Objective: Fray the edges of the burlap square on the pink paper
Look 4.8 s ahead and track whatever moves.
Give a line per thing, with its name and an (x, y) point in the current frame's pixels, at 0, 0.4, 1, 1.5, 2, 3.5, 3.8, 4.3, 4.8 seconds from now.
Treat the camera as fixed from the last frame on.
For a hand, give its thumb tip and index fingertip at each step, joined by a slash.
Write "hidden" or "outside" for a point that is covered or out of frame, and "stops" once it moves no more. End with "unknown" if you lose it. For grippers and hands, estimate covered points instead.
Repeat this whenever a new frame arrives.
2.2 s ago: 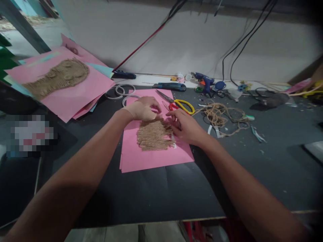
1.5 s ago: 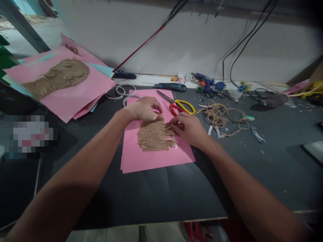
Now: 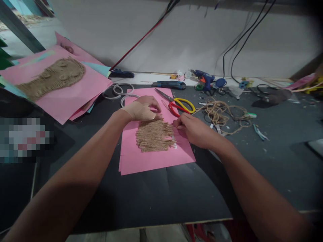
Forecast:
white tape backing strip: (174, 143) (174, 139) (193, 143) (235, 178) (218, 158) stops
right hand: (179, 127)/(177, 128) (180, 124)/(183, 126) (189, 138)/(191, 139) (209, 159)/(209, 157) (185, 141)/(186, 138) (175, 150)/(175, 148) (175, 146)/(172, 146) (169, 144)/(172, 145) (172, 143)/(172, 143)

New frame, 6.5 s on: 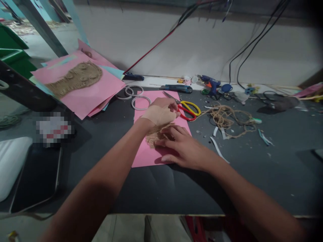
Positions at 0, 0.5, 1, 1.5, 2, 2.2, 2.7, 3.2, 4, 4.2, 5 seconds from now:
left hand: (174, 114)/(175, 112) (164, 141)/(164, 135) (169, 141)/(169, 142) (168, 142)/(169, 142) (168, 142)/(168, 143) (168, 143)/(169, 142) (168, 142)/(169, 143) (169, 143)/(169, 143) stops
right hand: (160, 162)/(156, 145) (184, 139)/(184, 139) (180, 144)/(182, 144) (178, 141)/(181, 143) (180, 140)/(183, 141) (180, 143)/(181, 143) (179, 140)/(182, 141) (177, 141)/(177, 140) (181, 141)/(180, 140) (180, 147)/(176, 142) (179, 144)/(178, 145)

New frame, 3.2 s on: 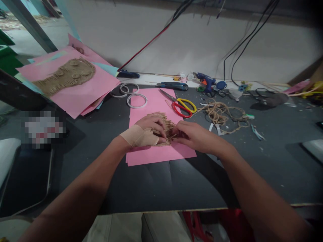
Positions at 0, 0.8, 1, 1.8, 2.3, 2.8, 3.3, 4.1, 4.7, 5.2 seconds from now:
right hand: (173, 138)/(174, 137) (178, 138)/(176, 137) (176, 144)/(173, 139) (175, 141)/(175, 143) (176, 140)/(177, 140) (180, 138)/(179, 135) (179, 140)/(176, 139) (171, 137)/(176, 137) (175, 136)/(176, 136) (175, 133)/(180, 139)

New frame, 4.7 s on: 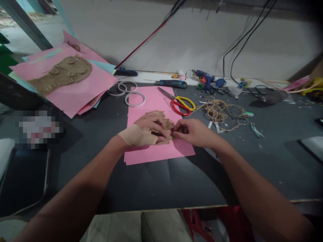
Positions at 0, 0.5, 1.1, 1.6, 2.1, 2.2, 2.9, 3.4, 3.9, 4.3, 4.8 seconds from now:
right hand: (174, 135)/(175, 135) (174, 131)/(178, 138) (175, 136)/(174, 135) (172, 135)/(172, 135) (176, 135)/(174, 133) (172, 135)/(173, 134) (182, 135)/(174, 133) (174, 134)/(173, 133) (179, 135)/(175, 133) (175, 132)/(173, 133) (174, 133)/(176, 134)

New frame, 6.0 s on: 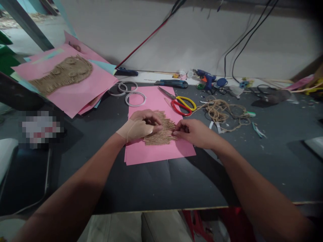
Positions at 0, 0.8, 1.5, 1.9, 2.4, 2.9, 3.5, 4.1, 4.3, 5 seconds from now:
left hand: (162, 128)/(160, 126) (163, 136)/(162, 133) stops
right hand: (174, 134)/(177, 135) (174, 137)/(175, 138) (176, 136)/(176, 135) (179, 140)/(175, 139) (176, 138)/(175, 139) (175, 141)/(176, 142) (174, 137)/(174, 138) (173, 136)/(175, 138) (174, 136)/(174, 137) (176, 136)/(177, 135)

